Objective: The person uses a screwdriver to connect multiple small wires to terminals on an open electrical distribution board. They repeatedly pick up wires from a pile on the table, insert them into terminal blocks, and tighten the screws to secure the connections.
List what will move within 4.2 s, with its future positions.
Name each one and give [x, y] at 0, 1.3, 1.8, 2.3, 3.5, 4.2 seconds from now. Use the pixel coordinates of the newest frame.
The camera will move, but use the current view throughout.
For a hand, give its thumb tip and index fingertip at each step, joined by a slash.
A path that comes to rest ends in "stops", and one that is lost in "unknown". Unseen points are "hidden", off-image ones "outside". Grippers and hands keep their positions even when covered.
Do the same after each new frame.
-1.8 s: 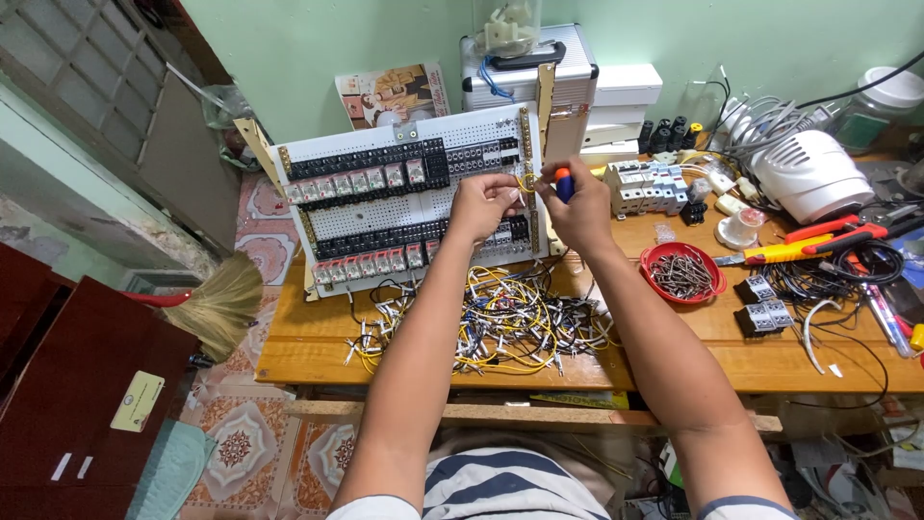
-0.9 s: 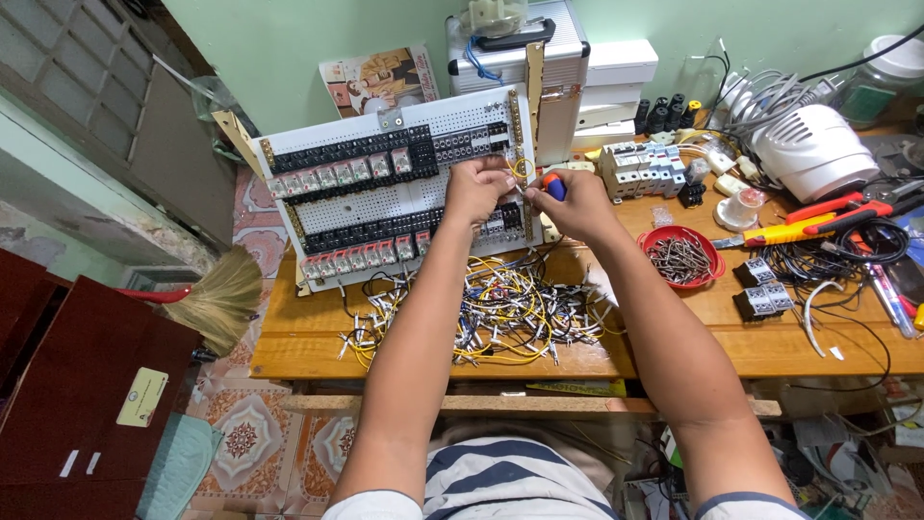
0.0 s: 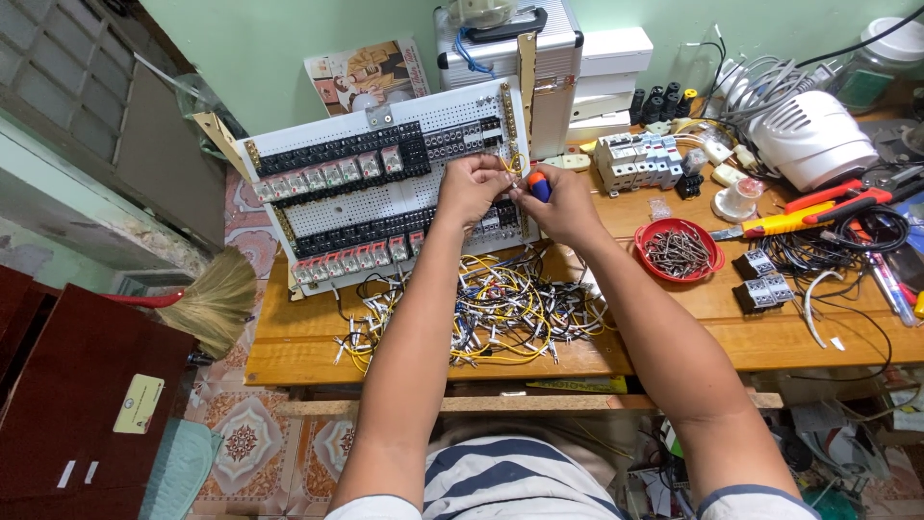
blue and orange screwdriver: [539, 186] [550, 163] [561, 232] [543, 235] [530, 224] [532, 222]
right hand: [513, 196]/[517, 190] [531, 169]/[532, 160] [548, 256]/[556, 237] [540, 262]/[544, 256] [525, 242]/[538, 231] [542, 242]/[532, 233]

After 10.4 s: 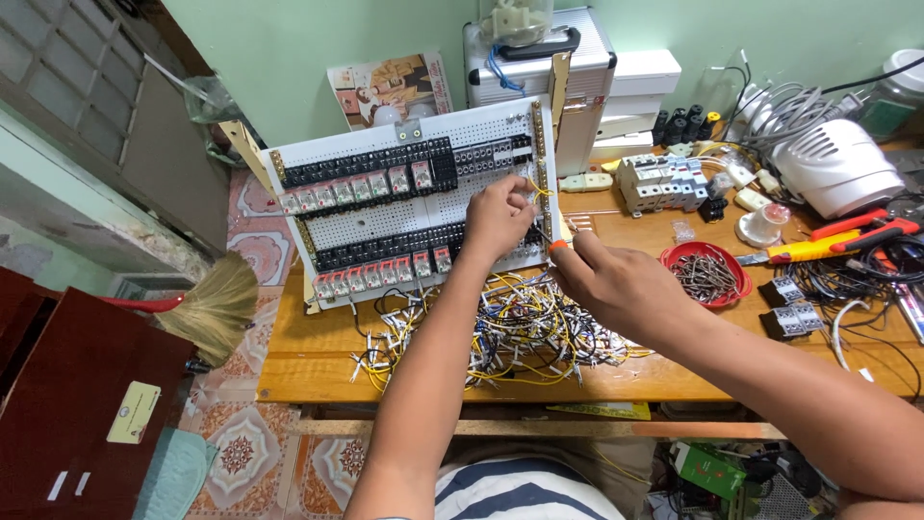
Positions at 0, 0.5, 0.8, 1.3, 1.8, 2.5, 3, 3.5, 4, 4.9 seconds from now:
blue and orange screwdriver: [557, 247] [613, 215] [598, 220] [558, 199] [568, 205] [775, 416] [776, 441] [751, 406] [749, 389] [646, 303]
short yellow wire with white ends: hidden hidden hidden hidden hidden hidden hidden hidden [668, 385] [573, 297]
left hand: [531, 211]/[533, 192] [540, 189]/[534, 198] [533, 207]/[531, 194] [530, 202]/[529, 196] [530, 203]/[531, 197] [617, 321]/[615, 299] [627, 342]/[624, 344] [653, 313]/[654, 310] [677, 429]/[676, 427] [558, 310]/[562, 297]
right hand: [574, 266]/[577, 269] [621, 196]/[632, 169] [566, 195]/[561, 196] [544, 199]/[545, 191] [545, 209]/[548, 194] [733, 436]/[713, 384] [732, 450]/[717, 409] [705, 405]/[692, 374] [696, 372]/[689, 345] [593, 291]/[588, 299]

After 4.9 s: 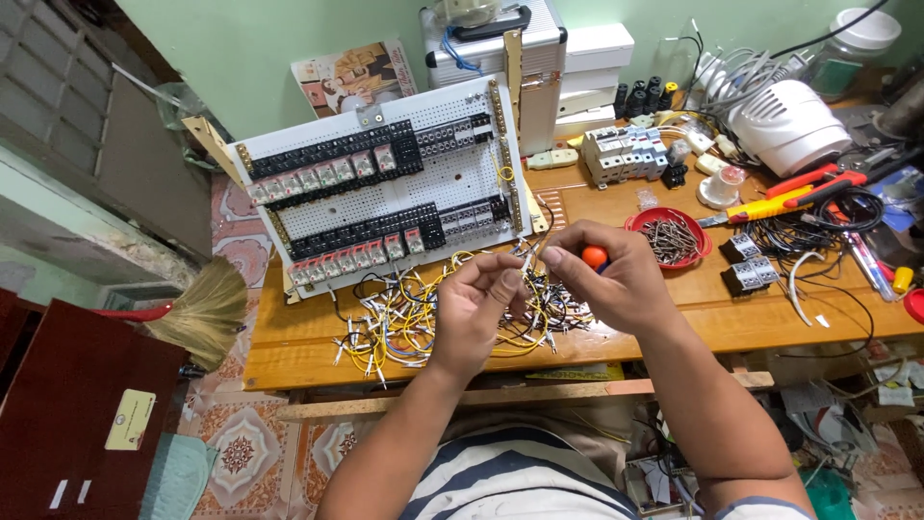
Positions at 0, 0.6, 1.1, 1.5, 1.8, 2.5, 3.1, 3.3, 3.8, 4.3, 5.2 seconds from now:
blue and orange screwdriver: [595, 260] [553, 251] [562, 253] [563, 253] [561, 245] [553, 236] [603, 228] [611, 229] [559, 187] [518, 158] [550, 121]
short yellow wire with white ends: [530, 261] [499, 263] [506, 258] [505, 257] [501, 253] [503, 238] [499, 163] [500, 162] [503, 170] [491, 160] [502, 164]
left hand: [517, 275]/[523, 263] [508, 260]/[513, 255] [503, 266]/[499, 259] [490, 260]/[497, 256] [492, 258]/[501, 244] [524, 271]/[514, 246] [488, 166]/[484, 161] [490, 168]/[488, 163] [501, 174]/[496, 167] [501, 177]/[500, 169] [492, 160]/[492, 166]
right hand: [546, 253]/[542, 261] [497, 262]/[513, 257] [513, 253]/[507, 232] [512, 263]/[511, 253] [503, 250]/[510, 245] [506, 238]/[511, 228] [563, 214]/[561, 203] [573, 215]/[572, 208] [515, 179]/[518, 164] [496, 157]/[493, 151] [523, 120]/[525, 103]

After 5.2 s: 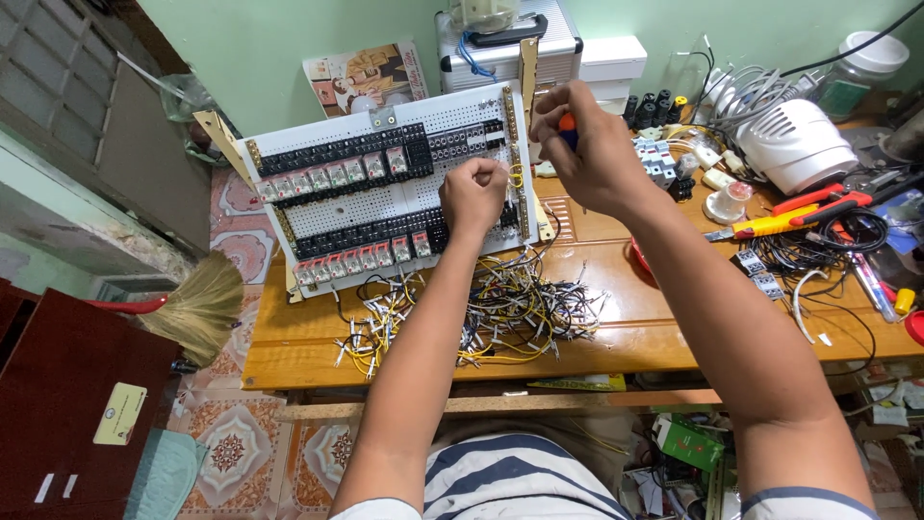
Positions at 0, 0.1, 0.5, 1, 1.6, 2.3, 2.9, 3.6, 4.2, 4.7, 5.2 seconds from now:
blue and orange screwdriver: [567, 130] [571, 128] [555, 135] [539, 142] [525, 150] hidden hidden [514, 143] [517, 145] [514, 144] [504, 148]
right hand: [541, 128]/[543, 111] [541, 127]/[550, 108] [541, 110]/[555, 104] [519, 139]/[516, 132] [514, 152]/[508, 147] [504, 153]/[507, 137] [506, 147]/[519, 138] [506, 148]/[516, 133] [524, 152]/[509, 127] [517, 151]/[519, 134] [510, 147]/[518, 142]

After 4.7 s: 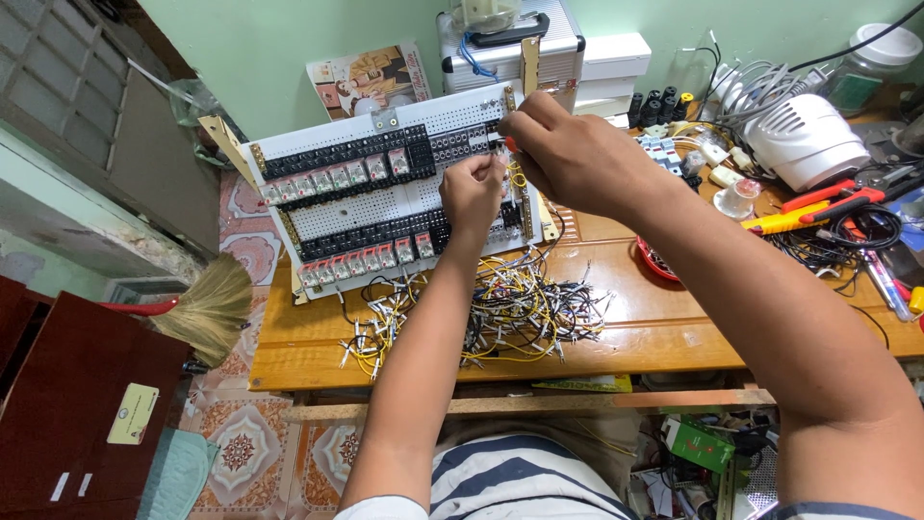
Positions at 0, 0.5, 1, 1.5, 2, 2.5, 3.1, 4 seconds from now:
blue and orange screwdriver: [513, 144] [503, 149] [511, 143] [511, 145] [552, 205] [540, 227] stops
left hand: [503, 155]/[505, 161] [503, 160]/[500, 159] [510, 184]/[503, 170] [510, 197]/[511, 195] stops
right hand: [516, 152]/[517, 134] [509, 148]/[517, 143] [509, 141]/[517, 131] [513, 146]/[517, 136] [553, 204]/[564, 191] [541, 234]/[549, 226] [540, 242]/[546, 244] [533, 253]/[535, 246]

